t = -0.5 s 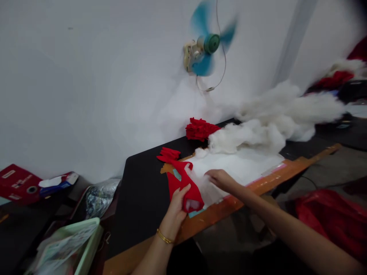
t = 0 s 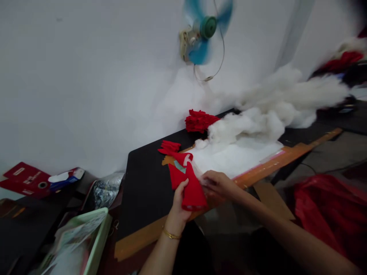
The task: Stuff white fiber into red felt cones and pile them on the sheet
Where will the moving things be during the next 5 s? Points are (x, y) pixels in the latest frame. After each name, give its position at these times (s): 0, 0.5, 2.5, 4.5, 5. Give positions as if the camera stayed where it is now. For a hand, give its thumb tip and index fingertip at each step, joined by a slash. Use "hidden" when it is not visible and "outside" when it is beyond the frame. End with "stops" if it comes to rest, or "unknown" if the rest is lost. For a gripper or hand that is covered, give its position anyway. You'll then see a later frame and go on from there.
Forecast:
red felt cone: (193, 191) (194, 185) (245, 198) (256, 201) (237, 204)
left hand: (188, 179)/(190, 179) (195, 178)/(200, 179) (250, 202)/(243, 194) unknown
right hand: (206, 182)/(202, 179) (214, 197)/(205, 192) (257, 211)/(259, 192) (274, 230)/(258, 205) (250, 211)/(244, 206)

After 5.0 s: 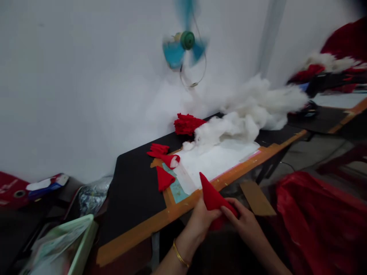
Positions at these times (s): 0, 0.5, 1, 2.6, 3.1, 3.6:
red felt cone: (213, 200) (158, 195) (149, 196) hidden (246, 233) outside
left hand: (226, 210)/(217, 197) (159, 191)/(160, 188) (151, 193)/(152, 188) unknown
right hand: (224, 205)/(221, 202) (177, 170)/(178, 169) (172, 165)/(172, 160) unknown

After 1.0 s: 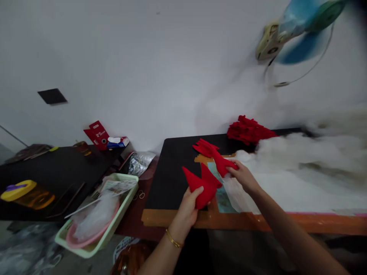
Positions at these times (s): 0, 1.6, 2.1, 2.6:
red felt cone: (199, 189) hidden outside outside

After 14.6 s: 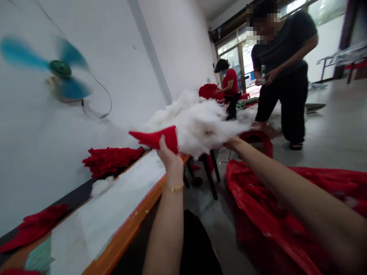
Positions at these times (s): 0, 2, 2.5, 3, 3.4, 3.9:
red felt cone: hidden hidden hidden (264, 208) (294, 209) (350, 234)
clump of white fiber: (215, 130) hidden hidden hidden hidden outside

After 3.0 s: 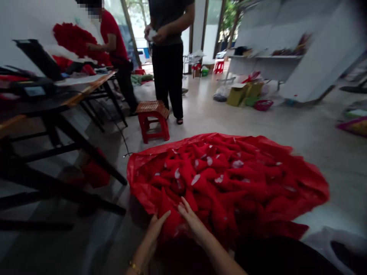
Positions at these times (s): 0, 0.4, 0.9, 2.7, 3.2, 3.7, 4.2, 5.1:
red felt cone: (169, 216) (192, 209) (221, 204) hidden hidden hidden hidden hidden
red felt cone: hidden hidden hidden hidden (161, 217) (168, 248) outside outside
left hand: (170, 210)/(167, 206) (189, 208)/(189, 203) (180, 226)/(181, 207) (156, 229)/(160, 225) (156, 209)/(159, 206) (168, 240)/(168, 233) (159, 254)/(163, 249) (170, 261)/(171, 250)

